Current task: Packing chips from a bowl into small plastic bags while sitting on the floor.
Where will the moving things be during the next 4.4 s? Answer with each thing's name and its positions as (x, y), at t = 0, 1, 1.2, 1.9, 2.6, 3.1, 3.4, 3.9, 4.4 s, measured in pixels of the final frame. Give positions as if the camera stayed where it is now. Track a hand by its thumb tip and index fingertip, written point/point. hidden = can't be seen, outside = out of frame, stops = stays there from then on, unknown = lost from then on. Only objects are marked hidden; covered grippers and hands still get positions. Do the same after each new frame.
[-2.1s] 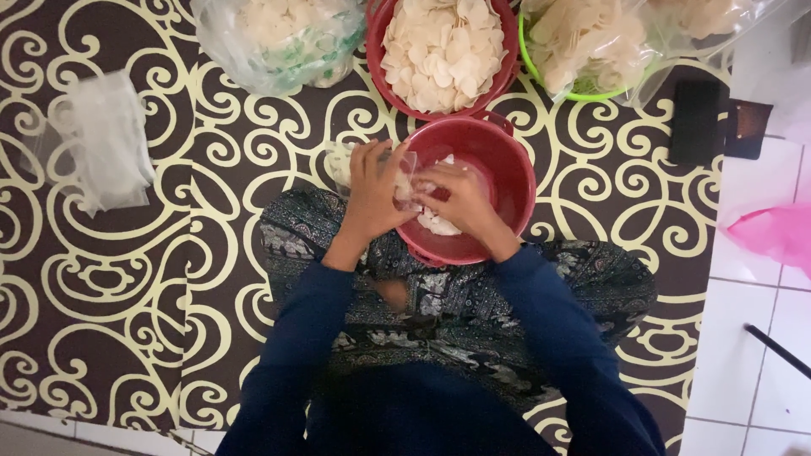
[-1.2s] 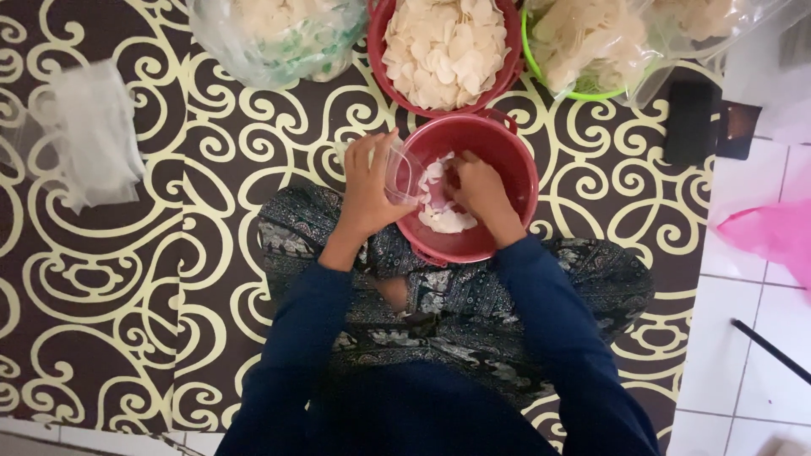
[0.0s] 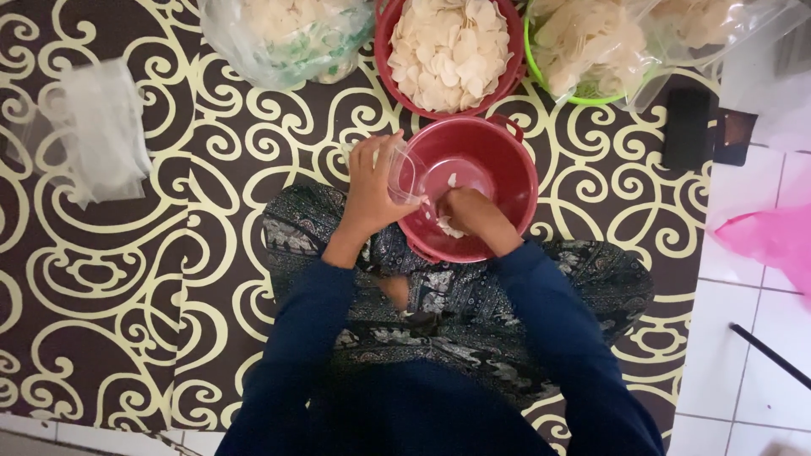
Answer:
small pile of chip pieces: (450, 227) (450, 227) (450, 227) (432, 224) (450, 225) stops
left hand: (429, 199)/(403, 133) (425, 203)/(412, 140) (426, 206)/(412, 139) (432, 206)/(411, 138) (433, 205)/(412, 137) (435, 210)/(421, 142) (435, 210)/(423, 142) (431, 204)/(422, 144) (431, 204)/(414, 137)
right hand: (450, 222)/(444, 213) (419, 188)/(413, 182) (434, 180)/(426, 178) (444, 236)/(446, 226) (445, 185)/(448, 167) (425, 193)/(420, 178) (416, 193)/(418, 174) (426, 193)/(421, 183) (431, 175)/(432, 166)

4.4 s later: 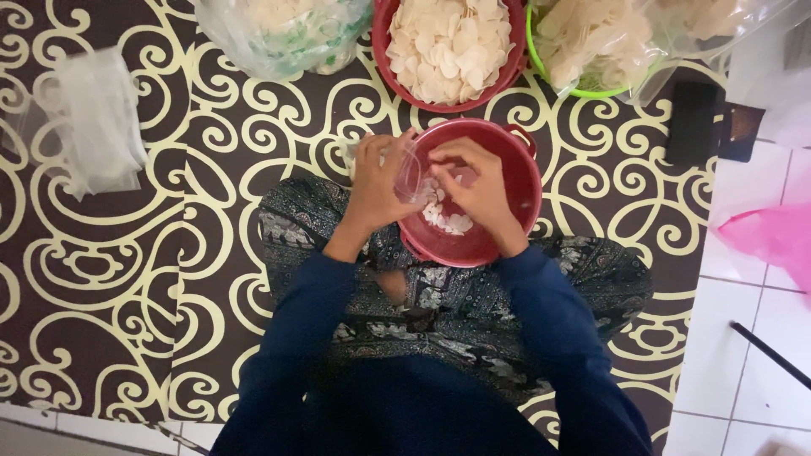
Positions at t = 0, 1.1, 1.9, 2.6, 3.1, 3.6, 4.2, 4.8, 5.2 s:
small clear plastic bag: (390, 167) (340, 143) (354, 141) (428, 149) stops
red plastic bowl with handles: (469, 193) (468, 192) (511, 114) (515, 52) (478, 65) (458, 73) (452, 74) (449, 80) (449, 83)
small pile of chip pieces: (447, 220) (447, 220) (479, 136) (490, 62) (469, 67) (456, 76) (438, 105) (432, 101) hidden
left hand: (430, 198)/(412, 130) (382, 152)/(317, 100) (392, 153)/(336, 97) (466, 168)/(417, 117) (464, 153)/(413, 117) (468, 155)/(412, 114) (469, 155)/(412, 118) (467, 153)/(421, 116) (457, 148)/(418, 129)
right hand: (429, 169)/(431, 159) (511, 147)/(537, 137) (569, 130)/(562, 148) (557, 114)/(567, 103) (525, 129)/(532, 113) (517, 141)/(510, 125) (515, 142)/(510, 126) (507, 139)/(529, 110) (501, 140)/(526, 118)

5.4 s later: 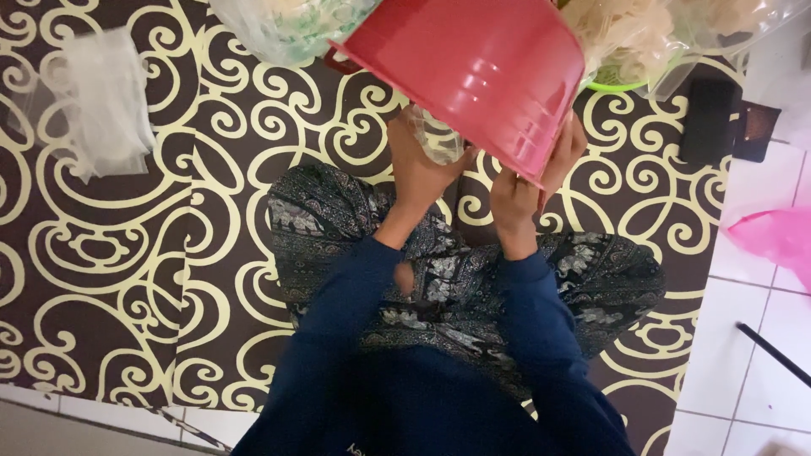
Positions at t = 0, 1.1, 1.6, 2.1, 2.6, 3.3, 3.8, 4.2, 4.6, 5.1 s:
small clear plastic bag: (437, 138) (428, 138) (349, 139) (349, 141) (360, 143) (362, 142) (366, 143) (373, 142) (411, 158) (363, 125)
red plastic bowl with handles: (469, 73) (588, 64) (517, 168) (483, 176) (479, 194) stops
left hand: (478, 139)/(436, 113) (467, 147)/(412, 105) (393, 134)/(317, 109) (395, 136)/(319, 115) (402, 140)/(330, 115) (404, 138)/(331, 114) (409, 140)/(338, 113) (419, 143)/(350, 110) (462, 180)/(405, 121) (340, 126)/(328, 56)
right hand: (511, 150)/(562, 115) (582, 125)/(614, 128) (571, 187)/(566, 179) (532, 169)/(553, 166) (471, 221)/(482, 219) (450, 215)/(448, 203) (452, 245)/(455, 236) (451, 244)/(442, 240) (425, 157)/(423, 152) (373, 130)/(375, 71)

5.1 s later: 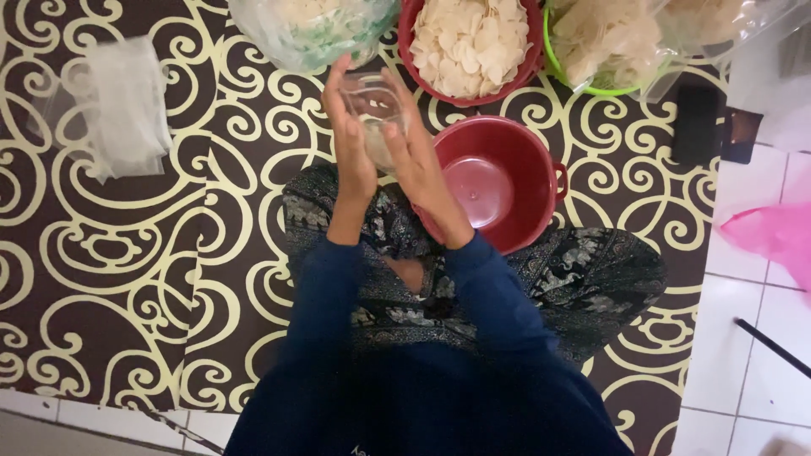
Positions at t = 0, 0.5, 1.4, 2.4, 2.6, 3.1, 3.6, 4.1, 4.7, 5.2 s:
small clear plastic bag: (374, 120) (378, 134) (354, 139) (353, 197) (358, 194) (345, 183) (346, 187) (350, 185) stops
red plastic bowl with handles: (484, 185) (484, 185) (499, 194) (353, 110) (347, 109) stops
red bowl full of chips: (470, 42) (470, 42) (470, 42) (470, 42) (470, 42) (470, 56) (484, 119) (488, 162) (481, 170) (482, 194)
left hand: (355, 119)/(342, 58) (433, 140)/(317, 80) (398, 137)/(315, 108) (365, 154)/(333, 190) (382, 156)/(328, 182) (385, 164)/(304, 163) (386, 177)/(310, 175) (394, 162)/(319, 170) (393, 166)/(305, 165) (398, 165)/(307, 168)
right hand: (384, 125)/(386, 72) (425, 139)/(416, 86) (532, 147)/(535, 134) (423, 122)/(427, 124) (469, 98)/(463, 117) (488, 111)/(495, 95) (501, 168)/(514, 143) (549, 195)/(558, 193) (540, 176)/(549, 136) (512, 241)/(540, 213)

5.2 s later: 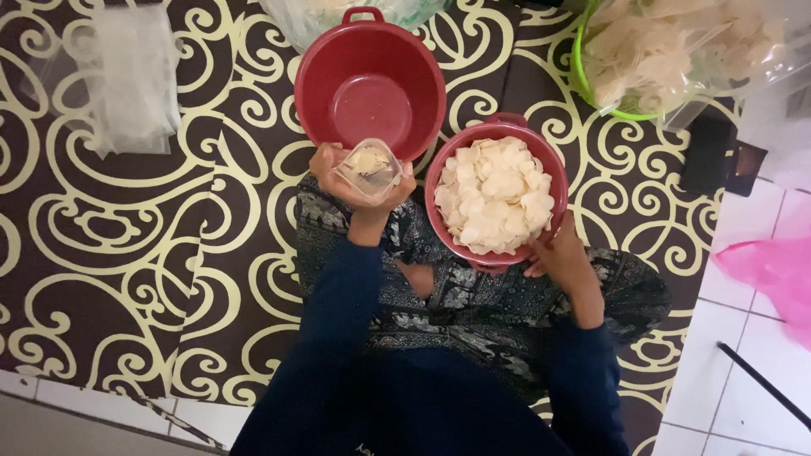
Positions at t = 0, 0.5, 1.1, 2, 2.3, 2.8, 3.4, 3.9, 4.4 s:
small clear plastic bag: (369, 168) (359, 167) (365, 176) (365, 165) (364, 166) (378, 139) (395, 129) (399, 137) (412, 153)
red plastic bowl with handles: (370, 92) (370, 92) (404, 80) (490, 31) (504, 26) (500, 28) (505, 26) (498, 37) (498, 37)
left hand: (414, 156)/(325, 149) (402, 147)/(312, 155) (403, 165)/(340, 187) (400, 158)/(320, 146) (401, 160)/(322, 146) (410, 148)/(342, 109) (417, 146)/(375, 88) (407, 158)/(400, 96) (412, 183)/(440, 124)
right hand: (517, 242)/(545, 217) (530, 158)/(546, 136) (473, 90)/(472, 68) (535, 76)/(523, 78) (529, 78)/(515, 78) (515, 77)/(507, 97) (524, 76)/(509, 90) (523, 203)/(522, 182) (513, 219)/(516, 208)

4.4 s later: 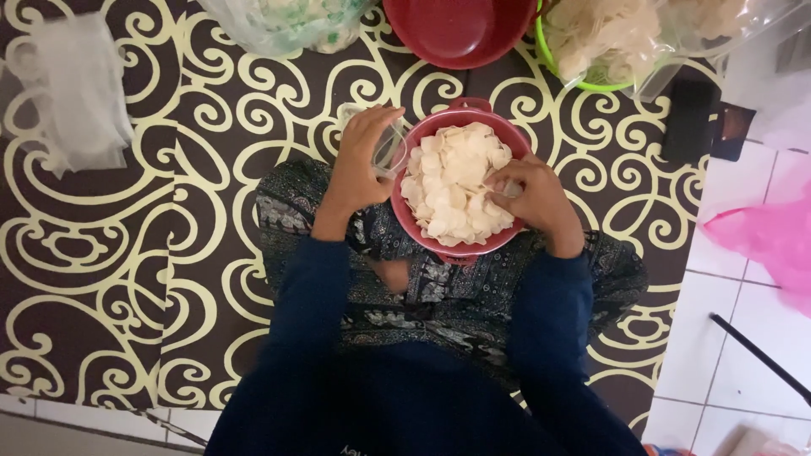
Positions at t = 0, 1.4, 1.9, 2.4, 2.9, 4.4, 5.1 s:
handful of pale chips: (499, 187) (437, 180) (436, 177) (436, 176) (434, 169) hidden hidden
handful of pale chips: hidden hidden hidden hidden hidden (435, 224) (451, 179)
left hand: (384, 173)/(405, 109) (423, 191)/(443, 130) (420, 191)/(443, 129) (419, 188)/(444, 128) (419, 188)/(443, 125) (414, 188)/(421, 119) (414, 189)/(429, 123)
right hand: (494, 203)/(497, 191) (441, 171)/(446, 168) (439, 168)/(445, 167) (444, 165)/(447, 164) (436, 174)/(444, 153) (439, 235)/(438, 218) (451, 185)/(456, 165)

